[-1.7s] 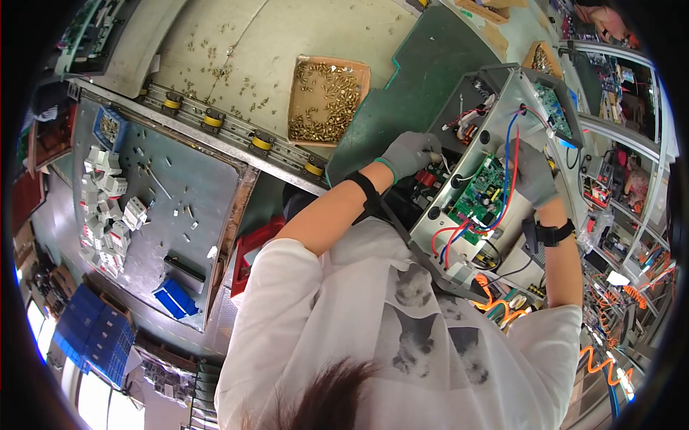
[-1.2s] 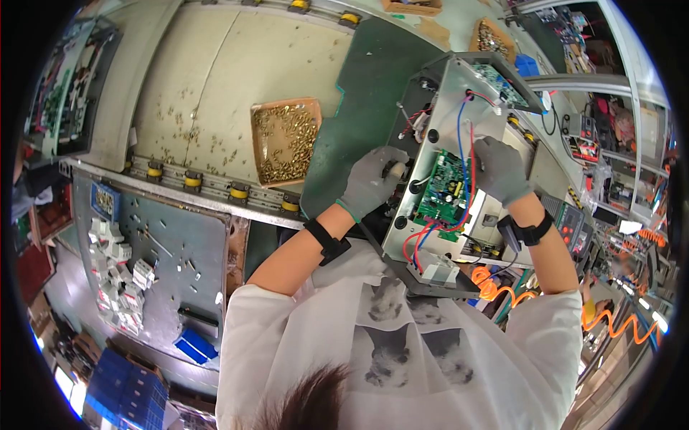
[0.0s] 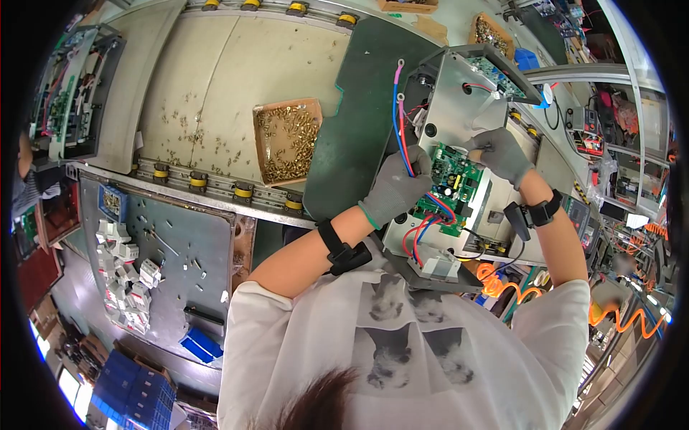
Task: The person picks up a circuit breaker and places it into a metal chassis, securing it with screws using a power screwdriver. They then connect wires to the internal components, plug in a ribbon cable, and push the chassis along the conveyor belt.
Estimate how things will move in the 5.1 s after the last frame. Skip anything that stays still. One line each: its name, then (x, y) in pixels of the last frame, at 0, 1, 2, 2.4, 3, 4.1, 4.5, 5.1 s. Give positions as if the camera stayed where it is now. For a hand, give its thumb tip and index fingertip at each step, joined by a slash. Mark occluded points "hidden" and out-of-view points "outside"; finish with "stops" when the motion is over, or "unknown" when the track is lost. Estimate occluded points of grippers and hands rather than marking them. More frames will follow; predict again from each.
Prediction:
red and blue wire pair: (410, 167) (405, 169) (397, 166) (395, 166) (402, 160) (404, 160) (407, 153) (399, 185)
gray ribbon cable: (481, 115) (481, 115) hidden hidden hidden hidden (491, 118) (520, 144)
left hand: (427, 181)/(422, 176) (423, 182)/(419, 180) (420, 182)/(415, 180) (418, 183)/(414, 182) (423, 174)/(424, 137) (419, 174)/(430, 147) (430, 165)/(431, 152) (439, 179)/(447, 182)
right hand: (473, 155)/(469, 150) (474, 163)/(467, 156) (467, 89)/(471, 85) (469, 81)/(471, 88) (464, 76)/(470, 86) (470, 73)/(474, 88) (517, 111)/(518, 109) (519, 194)/(522, 172)

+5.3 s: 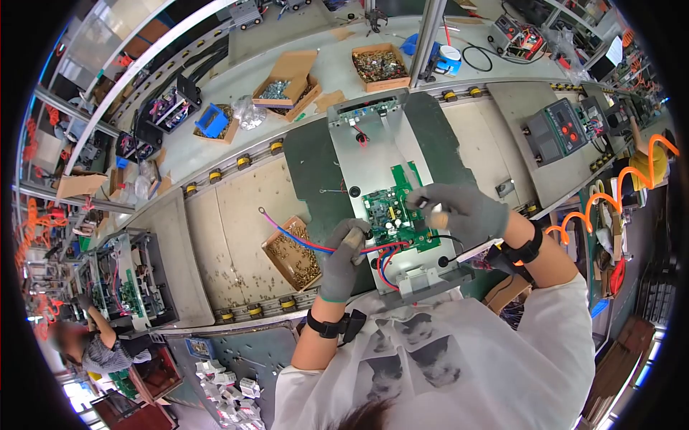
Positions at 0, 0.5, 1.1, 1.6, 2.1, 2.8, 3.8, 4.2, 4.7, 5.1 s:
red and blue wire pair: (332, 250) (331, 258) (325, 268) (328, 266) (331, 266) (330, 263) (409, 255) (398, 257) (389, 260) (382, 266)
gray ribbon cable: (403, 156) (391, 145) (378, 138) (370, 133) (370, 134) (371, 132) (380, 160) stops
left hand: (356, 232)/(365, 228) (363, 238)/(371, 231) (355, 249)/(362, 238) (353, 249)/(362, 240) (352, 249)/(360, 239) (352, 246)/(360, 238) (363, 268)/(357, 258) (384, 278)/(378, 263) (375, 255)/(379, 258) (378, 260)/(384, 259)
right hand: (428, 219)/(415, 198) (395, 201)/(387, 193) (383, 185)/(381, 184) (377, 184)/(376, 181) (377, 185)/(375, 183) (381, 188)/(377, 182) (443, 255)/(435, 254) (429, 266)/(426, 264) (412, 271)/(408, 265) (399, 270)/(403, 266)

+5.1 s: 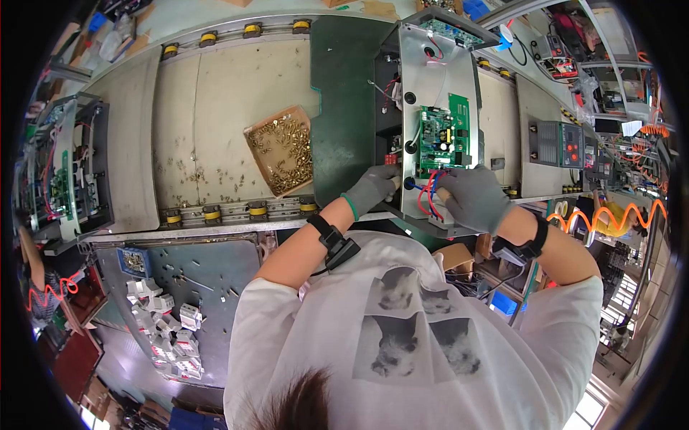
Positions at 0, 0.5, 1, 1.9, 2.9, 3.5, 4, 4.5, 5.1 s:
metal chassis with green circuit board: (439, 124) (439, 124) (439, 124) (439, 124) (453, 126) (489, 135) (481, 133) (469, 135) (466, 137)
red and blue wire pair: (431, 188) (430, 189) (429, 188) (417, 189) (488, 195) (488, 195) (488, 195) (474, 198) (474, 200)
left hand: (400, 182)/(405, 183) (400, 182)/(404, 184) (400, 178)/(406, 182) (378, 170)/(383, 171) (418, 151)/(409, 144) (418, 123)/(411, 102) (420, 182)/(426, 169) (438, 182)/(433, 173) (447, 181)/(450, 181)
right hand: (449, 198)/(450, 194) (449, 190)/(442, 188) (445, 193)/(442, 193) (453, 200)/(449, 189) (481, 223)/(490, 219) (511, 212)/(515, 215) (507, 208)/(511, 212) stops

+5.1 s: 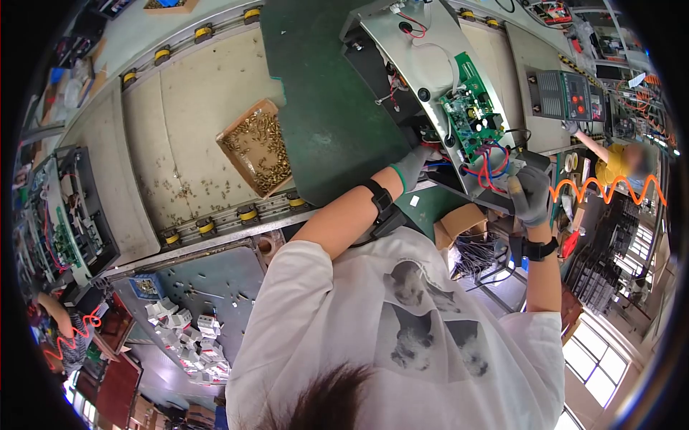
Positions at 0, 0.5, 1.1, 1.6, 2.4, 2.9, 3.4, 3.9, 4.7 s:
metal chassis with green circuit board: (454, 103) (454, 103) (449, 100) (449, 100) (449, 100) (443, 100) stops
red and blue wire pair: (474, 173) (469, 170) (432, 161) (487, 170) stops
thin black wire with white connector: hidden hidden hidden hidden (421, 148) (426, 145) (429, 143) (429, 145) (433, 137)
left hand: (441, 153)/(445, 151) (434, 159)/(439, 162) (409, 154)/(408, 143) (349, 134)/(353, 127) (413, 153)/(413, 142) (428, 148)/(429, 143) (426, 144)/(432, 140) (431, 145)/(432, 145) (427, 149)/(422, 143)
right hand: (510, 181)/(520, 189) (508, 178)/(516, 186) (440, 196)/(440, 179) (430, 180)/(411, 160) (482, 172)/(491, 148) (465, 173)/(484, 146) (461, 176)/(484, 145) (458, 176)/(482, 151) (442, 157)/(441, 146)

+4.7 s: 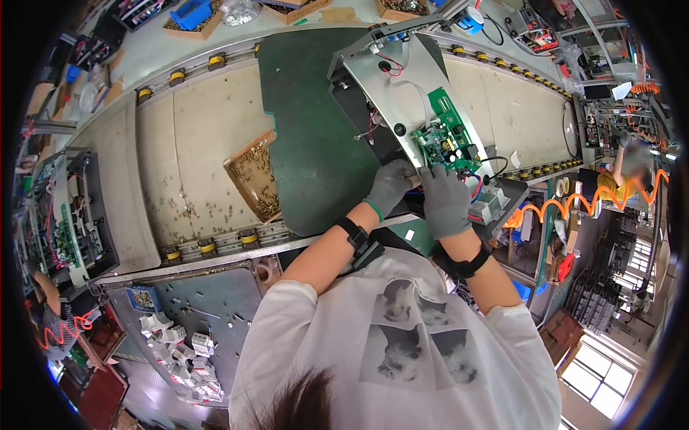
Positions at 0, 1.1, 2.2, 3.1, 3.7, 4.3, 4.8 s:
thin black wire with white connector: (422, 168) (432, 170) (412, 175) (422, 147) (421, 150) (427, 156) (432, 162)
left hand: (418, 180)/(413, 175) (403, 171)/(403, 166) (406, 179)/(408, 170) (391, 172)/(391, 166) (402, 164)/(404, 151) (387, 151)/(374, 142) (388, 144)/(375, 127)
right hand: (431, 186)/(429, 176) (464, 176)/(459, 163) (417, 183)/(418, 172) (436, 137)/(435, 135) (429, 134)/(431, 133) (418, 175)/(417, 154) (546, 351)/(582, 340)

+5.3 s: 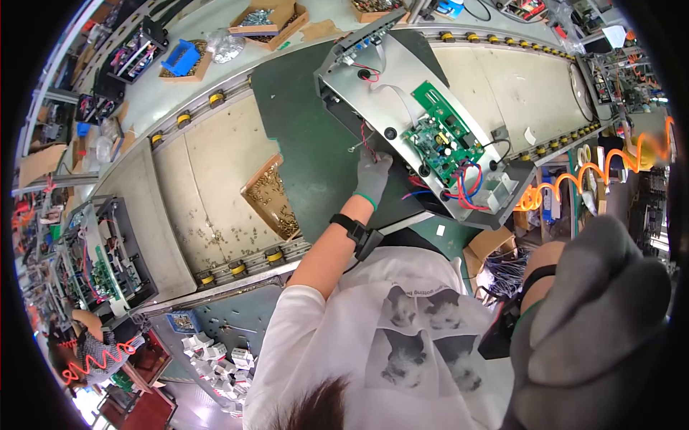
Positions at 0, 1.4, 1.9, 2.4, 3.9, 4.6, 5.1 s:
thin red twisted wire with connector: (368, 142) (373, 134) (377, 136) (379, 132) (404, 129) (407, 131) (402, 126)
left hand: (390, 157)/(374, 145) (388, 147)/(395, 137) (391, 147)/(393, 132) (388, 154)/(389, 132) (418, 155)/(416, 147) (414, 160)/(400, 142) (413, 158)/(397, 138)
right hand: (397, 150)/(394, 149) (428, 128)/(438, 125) (413, 136)/(415, 113) (399, 132)/(389, 121) (423, 131)/(422, 136) (427, 137)/(435, 131) (421, 138)/(430, 140)

